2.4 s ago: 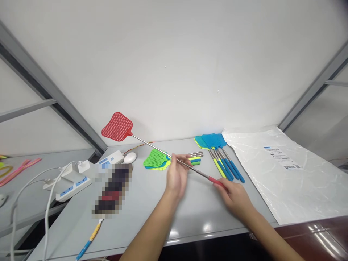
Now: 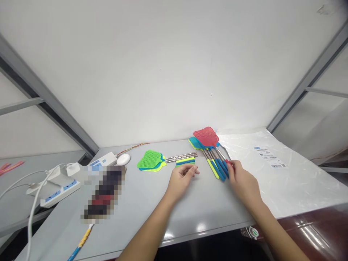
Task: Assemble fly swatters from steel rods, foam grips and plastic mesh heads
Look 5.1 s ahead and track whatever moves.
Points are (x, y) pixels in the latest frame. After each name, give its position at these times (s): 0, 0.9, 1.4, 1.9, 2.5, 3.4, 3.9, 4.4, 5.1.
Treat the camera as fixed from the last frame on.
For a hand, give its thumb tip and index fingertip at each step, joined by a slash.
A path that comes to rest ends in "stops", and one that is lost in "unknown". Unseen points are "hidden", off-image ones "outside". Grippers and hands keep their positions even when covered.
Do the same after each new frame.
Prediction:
red fly swatter: (219, 151) (202, 153) stops
green mesh swatter head: (151, 159) (148, 159) (148, 159) (148, 158) (155, 189) (155, 188) (149, 192) stops
green foam grip: (185, 165) (185, 165) (185, 165) (185, 165) (185, 165) (185, 165) (188, 168) (182, 185) (175, 211)
telescopic steel rod: hidden hidden hidden hidden hidden hidden (173, 159) (176, 147) (192, 176)
left hand: (196, 168)/(199, 168) (155, 160)/(158, 159) (160, 165)/(152, 154) (157, 162)/(148, 151) (165, 195)/(155, 180) (162, 191)/(160, 184) (177, 175)/(178, 172) (165, 180)/(167, 177) (173, 197)/(185, 204)
right hand: (228, 167)/(228, 166) (198, 158)/(199, 157) (183, 170)/(182, 169) (183, 171)/(182, 170) (181, 173)/(179, 172) (177, 155)/(177, 157) (176, 157)/(177, 159) (179, 149)/(178, 150) (197, 164)/(198, 165)

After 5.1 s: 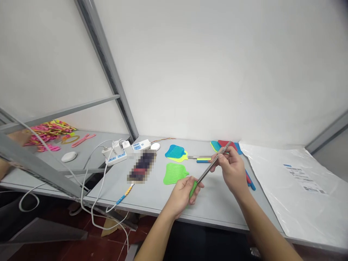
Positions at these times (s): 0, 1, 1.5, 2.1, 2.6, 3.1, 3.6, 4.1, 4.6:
green mesh swatter head: (176, 173) (176, 173) (176, 173) (201, 160) (221, 130) (215, 137) (215, 139) (218, 138) (216, 139)
green foam grip: (192, 191) (164, 197) (160, 188) (163, 194) (192, 170) (196, 177) (194, 178) (192, 176) (192, 176)
telescopic steel rod: (213, 163) (182, 162) (162, 164) (172, 164) (207, 156) (209, 162) (206, 163) (203, 160) (203, 160)
left hand: (194, 176)/(203, 186) (177, 171)/(182, 180) (162, 165)/(165, 178) (171, 168)/(176, 179) (206, 156)/(206, 168) (208, 161)/(208, 171) (207, 159)/(207, 168) (204, 156)/(201, 166) (203, 157)/(200, 167)
right hand: (219, 154)/(219, 155) (179, 161)/(180, 164) (176, 174)/(178, 166) (201, 158)/(200, 158) (225, 130)/(220, 137) (218, 136)/(221, 147) (219, 139)/(217, 146) (221, 138)/(219, 147) (217, 139)/(217, 149)

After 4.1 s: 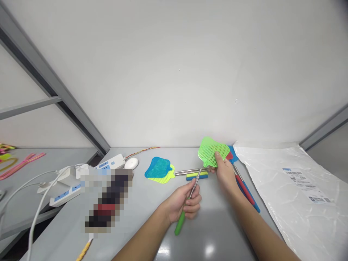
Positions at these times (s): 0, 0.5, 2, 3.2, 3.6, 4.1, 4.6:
green mesh swatter head: (213, 152) (209, 154) (158, 143) (144, 154) (145, 152) (142, 153) (145, 153)
green foam grip: (181, 221) (180, 222) (189, 200) (185, 188) (187, 186) stops
telescopic steel rod: (195, 186) (195, 185) (175, 173) (171, 176) (173, 173) stops
left hand: (195, 179)/(192, 197) (195, 180)/(192, 198) (171, 166)/(182, 175) (160, 163)/(169, 167) (165, 164)/(175, 170) (162, 163)/(172, 169) (166, 164)/(176, 169)
right hand: (216, 152)/(214, 164) (212, 154)/(212, 167) (190, 173)/(187, 172) (180, 189)/(179, 187) (182, 185)/(181, 185) (183, 184)/(181, 183) (184, 185)/(183, 186)

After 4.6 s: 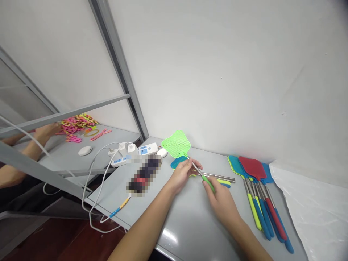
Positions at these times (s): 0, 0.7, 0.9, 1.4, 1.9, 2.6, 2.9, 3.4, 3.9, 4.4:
green mesh swatter head: (177, 144) (182, 143) (185, 145) (187, 146) (185, 147) (177, 159) (167, 170) (165, 173) (158, 170) (150, 166)
green foam grip: (209, 185) (210, 188) hidden hidden hidden hidden hidden hidden (264, 259) outside
telescopic steel rod: (197, 169) (201, 172) (201, 174) (200, 171) (199, 172) (200, 177) (194, 191) (202, 203) (200, 202) (199, 202)
left hand: (192, 158)/(200, 166) (197, 164)/(205, 171) (199, 166)/(207, 174) (194, 160)/(201, 163) (194, 160)/(199, 165) (190, 168)/(196, 168) (185, 183)/(191, 182) (181, 188)/(187, 187) (180, 185)/(186, 187) (184, 188)/(191, 192)
right hand: (205, 183)/(203, 184) (205, 184)/(203, 184) (203, 183)/(202, 188) (203, 182)/(203, 190) (203, 181)/(207, 192) (207, 184)/(204, 184) (200, 199)/(203, 208) (215, 217)/(216, 223) (210, 213)/(207, 214) (213, 215)/(210, 218)

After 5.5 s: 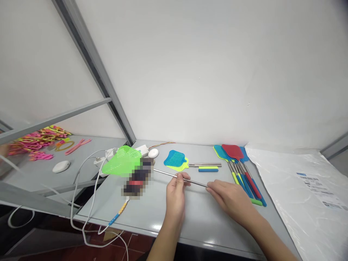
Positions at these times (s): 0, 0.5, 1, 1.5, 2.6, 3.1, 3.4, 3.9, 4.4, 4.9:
green mesh swatter head: (122, 162) (114, 155) (107, 150) (99, 146) (86, 140) (84, 135) (80, 136) (89, 145) stops
green foam grip: (256, 202) (254, 202) (265, 200) (269, 204) (268, 198) (283, 194) (283, 196) (251, 183) (246, 186) (248, 186)
telescopic steel rod: (191, 182) (181, 176) (187, 174) (187, 175) (176, 168) (170, 161) (169, 163) (167, 163) stops
left hand: (179, 173)/(187, 177) (185, 174)/(193, 176) (177, 168)/(187, 171) (178, 168)/(188, 173) (186, 167)/(195, 171) (178, 160)/(186, 163) (188, 164)/(193, 168) (174, 161)/(181, 163) (180, 168)/(181, 167) (189, 170)/(185, 166)
right hand: (210, 190)/(208, 192) (208, 188)/(208, 190) (219, 188)/(216, 190) (221, 190)/(218, 190) (221, 186)/(220, 186) (232, 183)/(234, 185) (232, 184)/(233, 186) (244, 183)/(244, 181) (243, 188)/(243, 185) (245, 187)/(244, 185)

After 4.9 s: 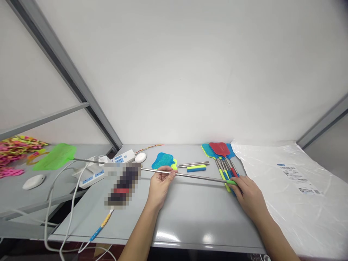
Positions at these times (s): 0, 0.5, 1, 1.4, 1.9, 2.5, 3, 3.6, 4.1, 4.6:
green mesh swatter head: (56, 157) (66, 132) (84, 135) (86, 136) (86, 136) (113, 145) (130, 153) (144, 161) (171, 167) (178, 156)
green foam grip: (232, 183) (228, 183) (229, 184) (229, 184) (232, 185) (224, 188) (222, 189) (221, 190) (214, 191) (214, 189)
telescopic steel rod: (151, 170) (157, 160) (159, 161) (161, 162) (165, 162) (174, 168) (184, 173) (189, 178) (199, 182) (202, 177)
left hand: (175, 173)/(171, 169) (205, 174)/(202, 172) (170, 159)/(178, 162) (174, 159)/(169, 172) (178, 160)/(174, 173) (161, 159)/(165, 171) (185, 168)/(182, 182) (148, 169)/(160, 166) (180, 170)/(182, 166) (189, 165)/(193, 163)
right hand: (231, 184)/(230, 182) (226, 185)/(225, 183) (227, 186)/(226, 183) (228, 186)/(227, 183) (230, 187)/(229, 184) (223, 190)/(222, 186) (221, 191)/(220, 188) (221, 192)/(219, 189) (213, 191)/(213, 187) (216, 194)/(212, 186)

